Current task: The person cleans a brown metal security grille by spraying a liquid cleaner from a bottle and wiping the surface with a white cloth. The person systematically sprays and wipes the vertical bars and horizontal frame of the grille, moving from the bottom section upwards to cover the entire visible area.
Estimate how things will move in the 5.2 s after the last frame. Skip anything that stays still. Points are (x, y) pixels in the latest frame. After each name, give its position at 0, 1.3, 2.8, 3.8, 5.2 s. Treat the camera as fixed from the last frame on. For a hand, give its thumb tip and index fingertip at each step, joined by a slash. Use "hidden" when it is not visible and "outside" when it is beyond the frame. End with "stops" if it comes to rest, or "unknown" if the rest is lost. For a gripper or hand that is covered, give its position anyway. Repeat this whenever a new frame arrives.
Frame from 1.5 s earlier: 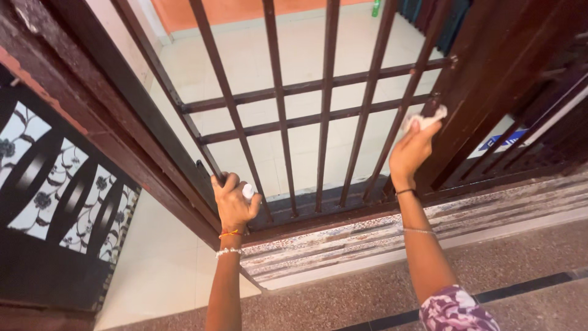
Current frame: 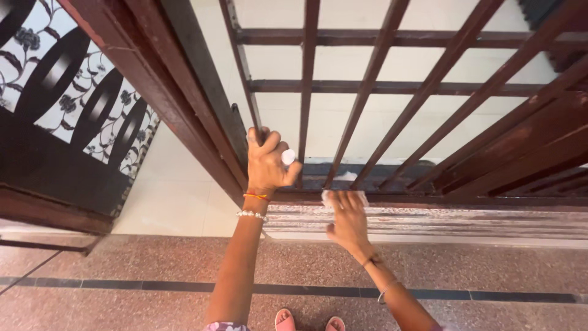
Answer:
clear spray bottle with white nozzle: (288, 159) (283, 178) (271, 155) stops
white cloth: (345, 198) (412, 199) (362, 191) (402, 193) (403, 178)
left hand: (298, 160)/(285, 153) (300, 167)/(282, 159) (268, 145)/(276, 139) (276, 144)/(278, 135) (276, 148)/(276, 137)
right hand: (330, 220)/(333, 188) (380, 226)/(399, 185) (336, 216)/(346, 179) (383, 201)/(388, 180) (407, 180)/(420, 170)

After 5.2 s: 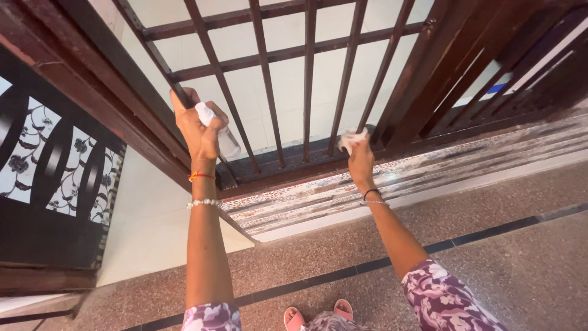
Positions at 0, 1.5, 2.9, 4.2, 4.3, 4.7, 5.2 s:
clear spray bottle with white nozzle: (221, 135) (222, 139) (216, 142) (212, 152) stops
white cloth: (352, 140) (305, 75) (267, 129) (248, 163) (251, 175) (286, 112) (274, 137)
left hand: (222, 126)/(221, 120) (226, 127)/(222, 123) (220, 132)/(218, 126) (211, 147)/(216, 142) (213, 146)/(218, 141) (214, 143)/(218, 137) (219, 142)/(220, 136)
right hand: (355, 140)/(364, 129) (302, 85)/(304, 76) (266, 135)/(264, 129) (246, 169)/(248, 167) (251, 179)/(251, 175) (285, 134)/(294, 126) (272, 139)/(271, 132)

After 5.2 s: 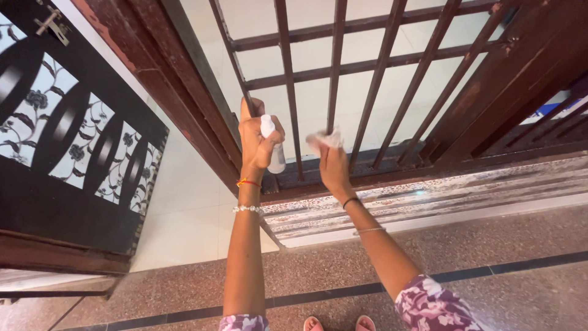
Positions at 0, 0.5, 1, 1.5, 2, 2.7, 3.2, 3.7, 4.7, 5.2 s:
clear spray bottle with white nozzle: (274, 148) (270, 147) (275, 144) (271, 146) (274, 140) (270, 146) (270, 146) (269, 143) (328, 200) (344, 223)
white cloth: (324, 141) (390, 148) (355, 129) (418, 150) (399, 98) (447, 90) (399, 155) (491, 56) (388, 179) (355, 188)
left hand: (281, 140)/(280, 135) (276, 140)/(274, 134) (279, 135)/(278, 132) (275, 140)/(275, 133) (279, 138)/(278, 131) (275, 137)/(272, 132) (275, 137)/(273, 131) (274, 138)/(271, 131) (334, 182)/(334, 174) (358, 218)/(361, 209)
right hand: (323, 142)/(321, 135) (385, 157)/(385, 145) (352, 128)/(349, 137) (413, 152)/(406, 150) (397, 96)/(395, 101) (443, 91)/(445, 86) (395, 152)/(395, 154) (472, 61)/(482, 51) (391, 182)/(396, 164) (378, 197)/(365, 189)

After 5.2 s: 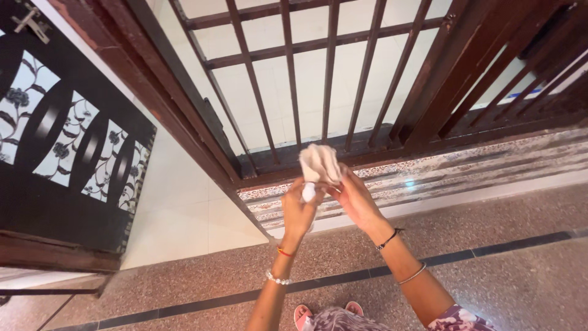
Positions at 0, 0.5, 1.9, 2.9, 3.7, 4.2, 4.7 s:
clear spray bottle with white nozzle: (309, 197) (306, 194) (349, 110) (350, 110) (366, 111) (357, 112) (357, 114)
white cloth: (320, 165) (299, 144) (222, 138) (221, 170) (225, 166) (206, 139) (178, 97)
left hand: (321, 192)/(324, 183) (304, 171)/(303, 168) (231, 144)/(212, 135) (231, 172)/(206, 168) (238, 161)/(197, 163) (223, 126)/(168, 134) (183, 92)/(151, 87)
right hand: (342, 173)/(331, 167) (295, 210)/(304, 172) (335, 117)/(349, 93) (337, 115)/(356, 94) (352, 118)/(380, 95) (342, 114)/(365, 99) (344, 118)/(366, 101)

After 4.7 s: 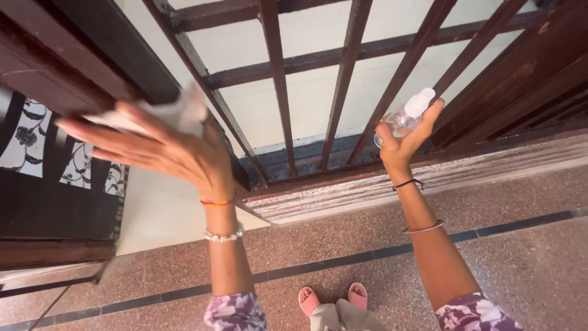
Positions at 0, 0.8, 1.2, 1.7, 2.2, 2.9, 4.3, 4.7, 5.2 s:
clear spray bottle with white nozzle: (402, 120) (409, 118) (410, 116) (397, 117) (466, 162) (577, 156) (547, 96) (537, 93) (534, 96)
white cloth: (165, 115) (291, 187) (316, 154) (418, 157) (304, 175) (423, 151) (503, 25) (442, 120) outside
left hand: (171, 100)/(122, 115) (296, 194)/(282, 181) (356, 174)/(322, 142) (412, 155)/(399, 137) (326, 191)/(300, 171) (429, 160)/(418, 146) (509, 54)/(535, 20) (448, 148)/(447, 134) (550, 18)/outside
right hand: (385, 124)/(417, 102) (389, 124)/(431, 97) (388, 120)/(439, 89) (385, 133)/(410, 96) (448, 176)/(464, 139) (548, 158)/(579, 131) (535, 114)/(555, 70) (527, 109)/(549, 72) (526, 112)/(543, 76)

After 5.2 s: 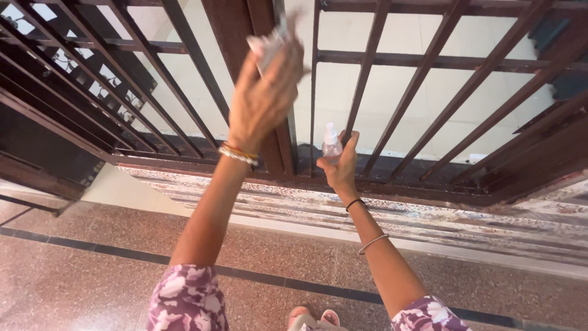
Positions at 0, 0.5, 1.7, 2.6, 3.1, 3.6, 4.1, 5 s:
clear spray bottle with white nozzle: (331, 146) (337, 145) (372, 178) (397, 160) (390, 155) (390, 154) (389, 162) (439, 166)
white cloth: (274, 44) (287, 165) (311, 96) (327, 175) (337, 90) (329, 172) (381, 102) (383, 83)
left hand: (294, 73)/(298, 52) (301, 169)/(285, 157) (308, 111)/(294, 85) (325, 181)/(315, 163) (332, 95)/(316, 77) (325, 179)/(315, 162) (374, 103)/(365, 84) (371, 95)/(360, 71)
right hand: (320, 158)/(343, 133) (326, 153)/(350, 136) (356, 185)/(371, 153) (380, 166)/(396, 145) (375, 167)/(400, 137) (375, 167)/(397, 134) (375, 177)/(383, 142) (417, 178)/(451, 133)

